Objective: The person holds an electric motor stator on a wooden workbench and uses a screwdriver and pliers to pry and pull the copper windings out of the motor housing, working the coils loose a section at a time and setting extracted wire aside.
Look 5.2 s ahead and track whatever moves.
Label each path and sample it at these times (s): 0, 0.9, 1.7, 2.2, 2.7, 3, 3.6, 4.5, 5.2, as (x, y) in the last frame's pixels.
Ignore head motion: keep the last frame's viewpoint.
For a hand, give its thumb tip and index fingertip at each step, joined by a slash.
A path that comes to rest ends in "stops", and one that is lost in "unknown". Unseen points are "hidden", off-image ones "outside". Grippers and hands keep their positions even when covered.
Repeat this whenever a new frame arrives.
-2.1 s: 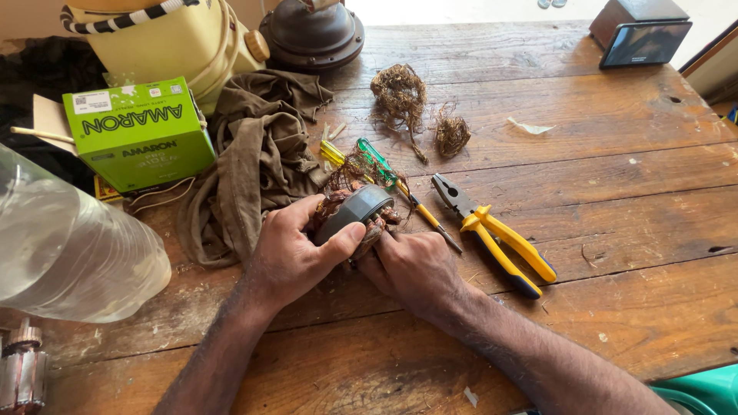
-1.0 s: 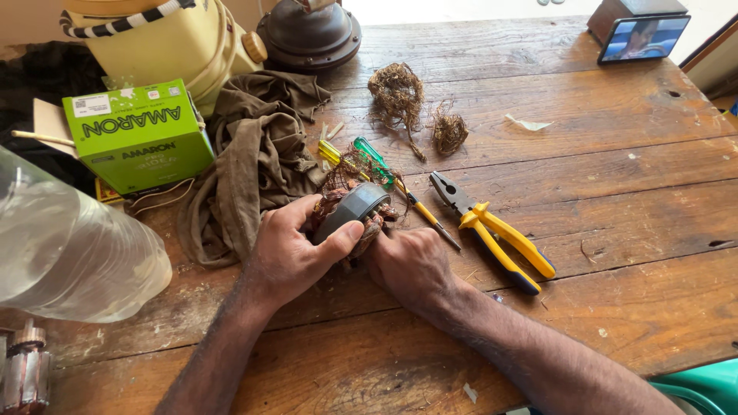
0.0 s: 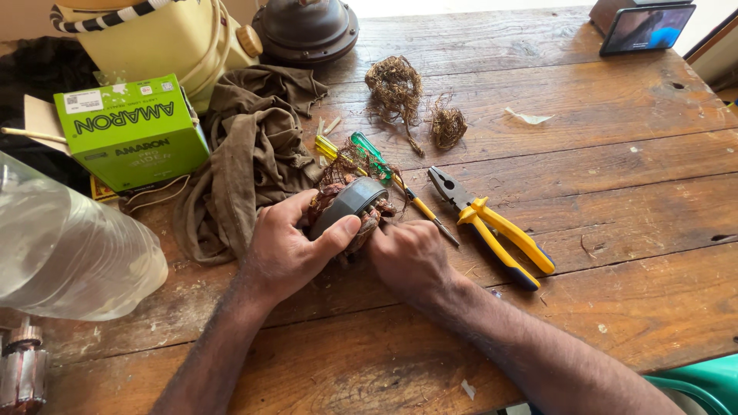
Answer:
right hand: (374, 244)/(381, 246) (426, 176)/(437, 173) (371, 251)/(377, 243) (364, 254)/(374, 243) (357, 254)/(369, 239) (357, 254)/(369, 236) (365, 260)/(374, 246) (365, 261)/(378, 237) (365, 262)/(374, 245)

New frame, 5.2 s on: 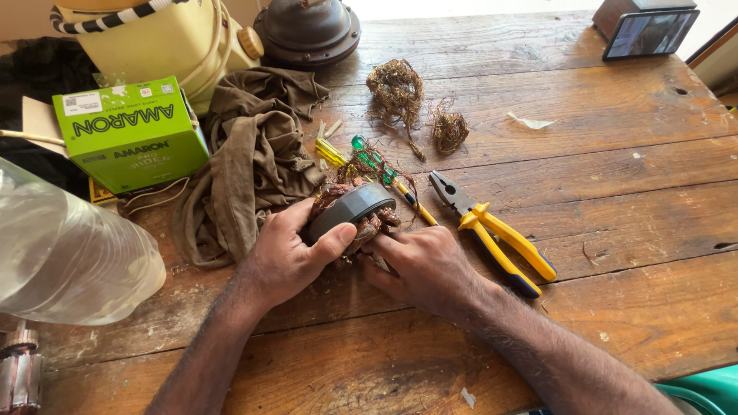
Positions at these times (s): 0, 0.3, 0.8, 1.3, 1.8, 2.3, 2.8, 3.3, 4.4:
green-handled screwdriver: (402, 189) (402, 189) (402, 189) (402, 189) (402, 189) (402, 189) (417, 182) (514, 109) (441, 251)
right hand: (367, 266)/(375, 249) (368, 266)/(375, 251) (367, 265)/(373, 248) (367, 265)/(372, 246) (369, 262)/(374, 247) (438, 176)/(438, 180) (429, 188)/(434, 186) (496, 138)/(471, 141) (377, 253)/(383, 247)

